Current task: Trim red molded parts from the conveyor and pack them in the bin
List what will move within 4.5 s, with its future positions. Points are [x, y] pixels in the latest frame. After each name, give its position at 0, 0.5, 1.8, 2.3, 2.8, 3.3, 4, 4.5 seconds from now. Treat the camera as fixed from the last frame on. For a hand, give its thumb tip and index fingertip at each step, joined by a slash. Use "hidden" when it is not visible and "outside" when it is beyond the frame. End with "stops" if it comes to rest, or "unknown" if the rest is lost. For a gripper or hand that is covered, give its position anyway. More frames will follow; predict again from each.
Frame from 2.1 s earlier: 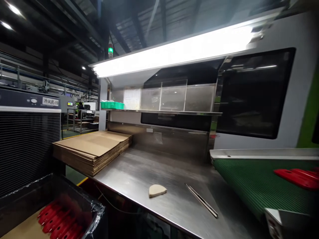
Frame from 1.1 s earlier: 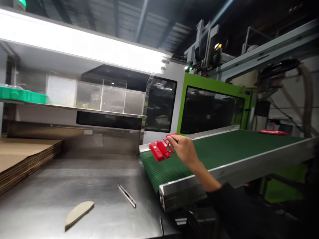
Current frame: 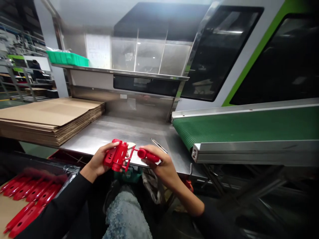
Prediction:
red molded plastic part: [116, 156] [114, 155] hidden hidden [133, 205] [116, 197] [113, 206] [110, 219]
red molded plastic part: [149, 156] [147, 149] hidden [146, 154] stops
red plastic runner sprue: [130, 157] [127, 154] outside hidden hidden hidden hidden hidden
slim metal trimming tool: [159, 145] [159, 145] [159, 145] [159, 145] [159, 145] [159, 154] [140, 217] [143, 220]
right hand: [145, 159]/[141, 156] [144, 142]/[145, 143] unknown

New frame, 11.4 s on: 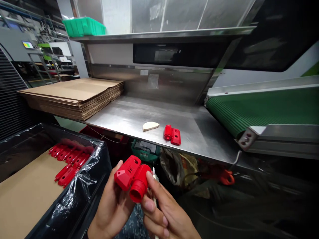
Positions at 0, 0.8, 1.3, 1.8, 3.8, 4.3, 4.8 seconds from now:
red molded plastic part: [133, 178] [137, 165] [145, 191] [142, 182] hidden [149, 198] [136, 196]
slim metal trimming tool: [155, 193] [164, 190] [167, 182] [196, 144] [195, 136] stops
beige half-round sponge: [151, 126] [151, 126] [151, 126] [151, 126] hidden [141, 204] [142, 178]
right hand: [148, 173]/[144, 194] [150, 172]/[139, 163] [159, 174]/[147, 176] [184, 143]/[180, 139] unknown

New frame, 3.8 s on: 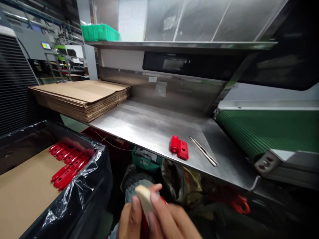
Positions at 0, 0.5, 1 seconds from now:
red molded plastic part: hidden [148, 218] [135, 215]
beige half-round sponge: hidden [142, 233] [146, 200]

